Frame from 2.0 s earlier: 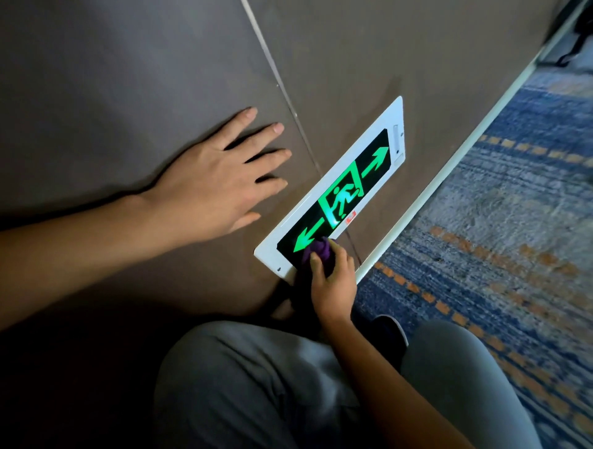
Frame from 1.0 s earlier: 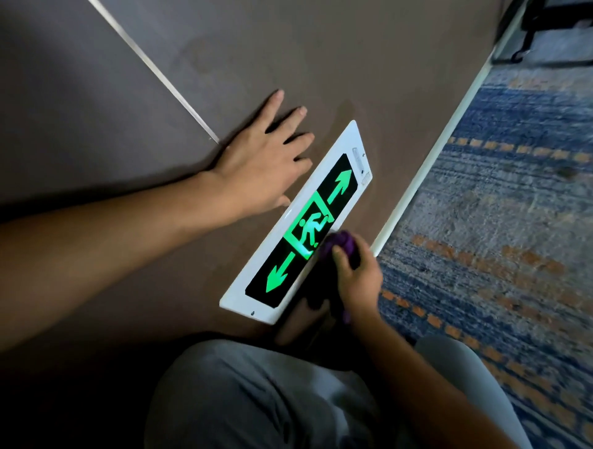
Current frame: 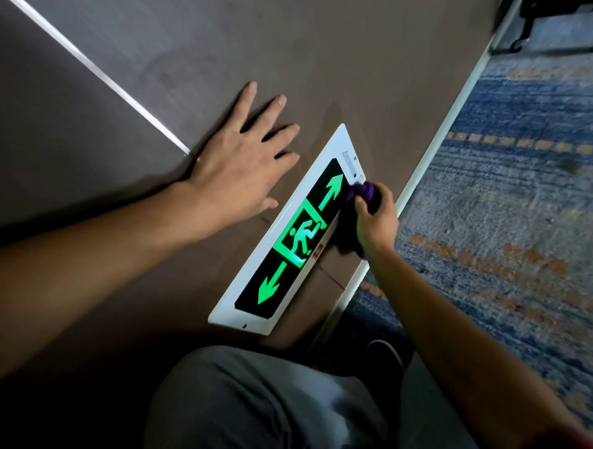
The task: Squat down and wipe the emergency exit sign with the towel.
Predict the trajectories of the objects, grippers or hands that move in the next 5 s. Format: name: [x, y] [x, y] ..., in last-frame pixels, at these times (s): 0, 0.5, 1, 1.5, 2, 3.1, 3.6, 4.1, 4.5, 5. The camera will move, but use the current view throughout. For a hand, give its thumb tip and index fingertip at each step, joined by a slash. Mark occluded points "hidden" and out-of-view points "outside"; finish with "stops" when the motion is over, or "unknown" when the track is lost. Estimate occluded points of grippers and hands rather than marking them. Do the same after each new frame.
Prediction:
purple towel: [357, 208] [346, 239] [361, 198] [359, 157] [293, 253] [272, 287] [313, 209] [259, 311] [272, 293] [299, 278]
left hand: [277, 201]/[296, 148] [277, 198]/[296, 147] [275, 196]/[298, 146] [272, 196]/[293, 146] [258, 202]/[274, 150] [239, 227]/[253, 179] [224, 240]/[232, 193] [228, 240]/[236, 190] stops
right hand: [359, 199]/[372, 185] [352, 221]/[362, 208] [365, 186]/[375, 176] [370, 142]/[378, 129] [278, 265]/[292, 235] [259, 301]/[270, 268] [304, 226]/[320, 190] [250, 330]/[248, 297] [266, 308]/[273, 274] [289, 295]/[293, 262]

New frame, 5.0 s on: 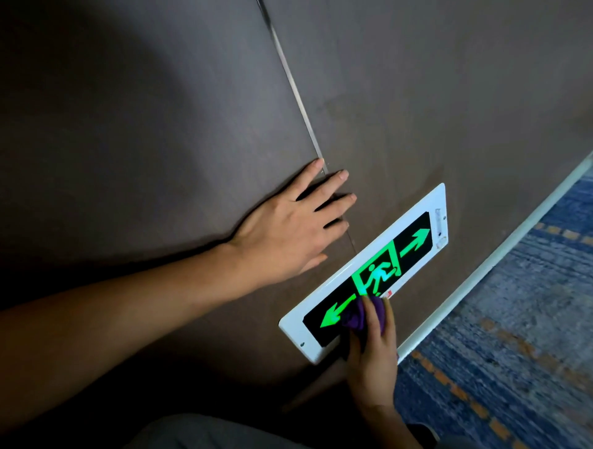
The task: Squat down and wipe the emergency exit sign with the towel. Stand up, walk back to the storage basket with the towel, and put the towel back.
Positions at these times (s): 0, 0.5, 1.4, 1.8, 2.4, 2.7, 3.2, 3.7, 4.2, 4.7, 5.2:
purple towel: [363, 317] [426, 252] [413, 272] [420, 301] [529, 295] [581, 278] outside hidden hidden hidden hidden
left hand: [326, 251]/[342, 212] [335, 245]/[349, 205] [340, 248]/[355, 211] [347, 237]/[354, 207] [553, 295]/[536, 252] [582, 266]/[579, 251] outside unknown
right hand: [348, 331]/[363, 298] [418, 255]/[435, 229] [412, 267]/[434, 248] [418, 277]/[438, 261] [543, 271]/[551, 264] outside unknown

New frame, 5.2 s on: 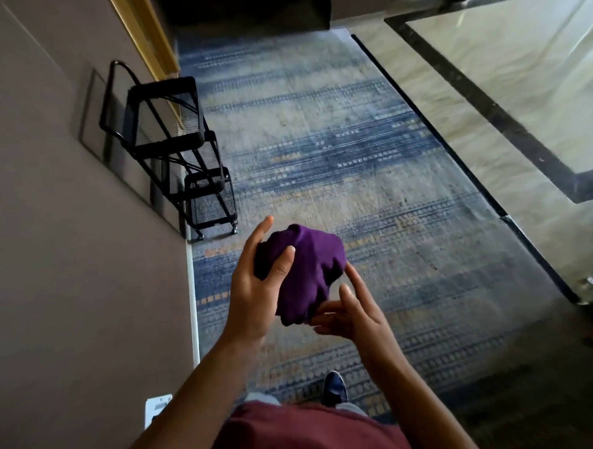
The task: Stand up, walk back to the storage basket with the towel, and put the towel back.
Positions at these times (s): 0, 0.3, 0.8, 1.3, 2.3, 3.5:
purple towel: [304, 268] [301, 208] [256, 120] [229, 77] [149, 95] [160, 109]
left hand: [293, 249]/[275, 216] [285, 188]/[270, 176] [237, 100]/[231, 94] [217, 66]/[203, 59] [148, 100]/[129, 102] [155, 115]/[136, 121]
right hand: [339, 283]/[342, 261] [332, 186]/[317, 198] [276, 105]/[298, 106] [238, 71]/[244, 52] [153, 88]/[134, 74] [158, 99]/[153, 90]

